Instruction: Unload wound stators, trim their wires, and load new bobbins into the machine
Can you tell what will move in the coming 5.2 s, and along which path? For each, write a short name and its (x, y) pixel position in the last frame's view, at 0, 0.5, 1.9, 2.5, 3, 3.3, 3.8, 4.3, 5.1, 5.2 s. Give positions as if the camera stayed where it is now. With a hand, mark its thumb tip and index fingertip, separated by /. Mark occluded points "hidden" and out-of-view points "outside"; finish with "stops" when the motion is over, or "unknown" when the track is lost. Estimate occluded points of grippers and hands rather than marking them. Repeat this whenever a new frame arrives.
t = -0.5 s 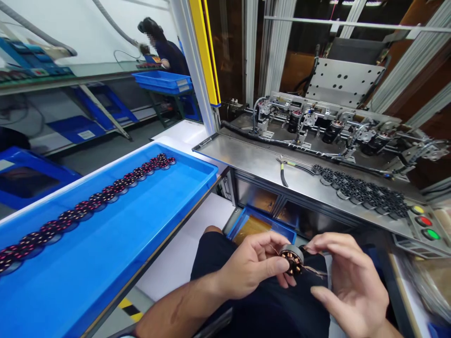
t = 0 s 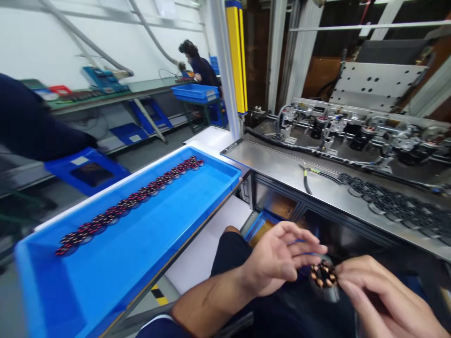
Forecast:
copper-wound stator: (325, 280) (312, 259) (331, 267) (321, 247) (328, 263) (319, 258) (315, 258) (313, 286) (282, 241) (282, 236)
left hand: (301, 282)/(305, 245) (298, 283)/(297, 243) (336, 299)/(332, 257) (319, 271)/(315, 243) (333, 294)/(323, 247) (326, 281)/(324, 245) (317, 274)/(323, 250) (310, 301)/(332, 284) (286, 258)/(287, 234) (285, 250)/(284, 228)

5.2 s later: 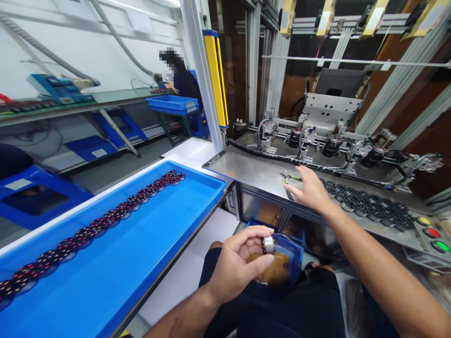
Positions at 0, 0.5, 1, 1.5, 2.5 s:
copper-wound stator: (268, 245) (263, 241) (269, 240) (279, 247) (281, 257)
green and black wire cutters: (289, 180) (292, 183) (311, 258) (299, 282) (300, 287)
left hand: (271, 258)/(270, 237) (264, 240)/(264, 233) (275, 249)/(272, 229) (287, 258)/(283, 238) (281, 264)/(284, 251)
right hand: (288, 185)/(296, 172) (289, 188)/(293, 184) (307, 281)/(307, 247) (298, 306)/(295, 270) (305, 307)/(293, 273)

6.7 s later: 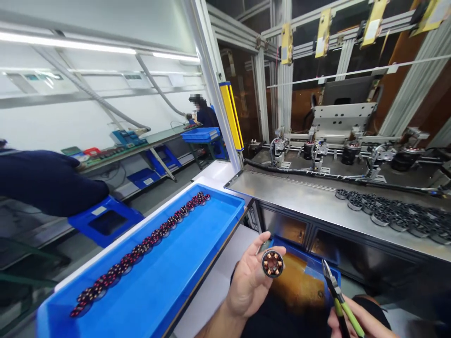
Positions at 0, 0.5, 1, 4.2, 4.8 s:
copper-wound stator: (273, 264) (248, 264) (201, 213) hidden hidden
green and black wire cutters: hidden (312, 239) (276, 186) (280, 189) (280, 189)
left hand: (267, 276)/(268, 238) (247, 274)/(241, 240) (204, 209)/(201, 206) unknown

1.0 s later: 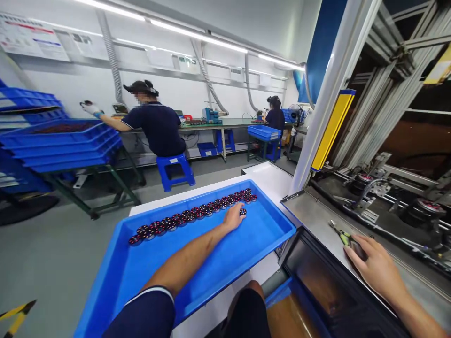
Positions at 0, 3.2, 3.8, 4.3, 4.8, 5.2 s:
green and black wire cutters: (347, 240) (358, 254) stops

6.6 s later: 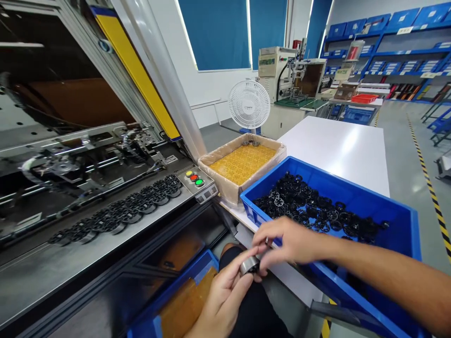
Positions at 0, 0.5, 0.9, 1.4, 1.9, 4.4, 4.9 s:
silver stator core: (248, 266) (220, 261) (228, 261) (247, 265) (243, 268) (40, 249) (40, 249)
black plastic bobbin cap: (254, 263) (210, 270) (217, 265) (238, 268) (235, 271) hidden hidden
black plastic bobbin cap: hidden hidden (257, 231) (249, 266) (246, 269) hidden hidden
silver stator core: hidden hidden hidden hidden hidden (249, 156) (229, 264)
left hand: (249, 271)/(256, 250) (238, 268)/(232, 243) (236, 293)/(233, 242) (260, 293)/(252, 250) (255, 303)/(250, 250) (248, 163)/(251, 154) (238, 292)/(238, 247)
right hand: (259, 254)/(256, 238) (287, 200)/(294, 200) (263, 229)/(255, 222) (263, 267)/(243, 263) (258, 270)/(242, 265) (288, 214)/(280, 216) (257, 252)/(244, 256)

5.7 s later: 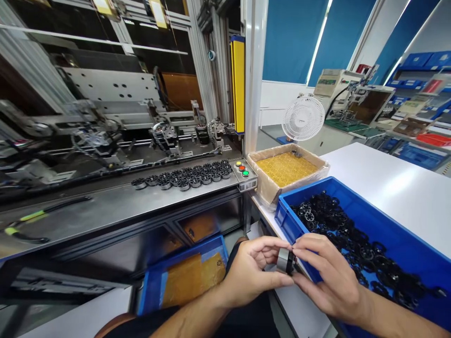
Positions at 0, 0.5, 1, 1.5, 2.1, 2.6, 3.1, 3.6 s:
silver stator core: (283, 259) (282, 258) (283, 259) (281, 259) (286, 258) (266, 252) (261, 240) (284, 257)
black plastic bobbin cap: (290, 262) (289, 261) (290, 262) (288, 263) (291, 257) (274, 249) (255, 241) (278, 255)
left hand: (295, 290)/(290, 249) (291, 289)/(288, 246) (292, 289)/(289, 248) (291, 284)/(288, 244) (287, 265)/(292, 248) (290, 266)/(284, 241) (275, 261)/(272, 227) (297, 289)/(293, 244)
right hand: (301, 268)/(294, 256) (300, 267)/(291, 255) (297, 268)/(290, 253) (295, 271)/(290, 254) (287, 263)/(288, 235) (312, 219)/(310, 218) (318, 217)/(316, 218) (301, 257)/(290, 251)

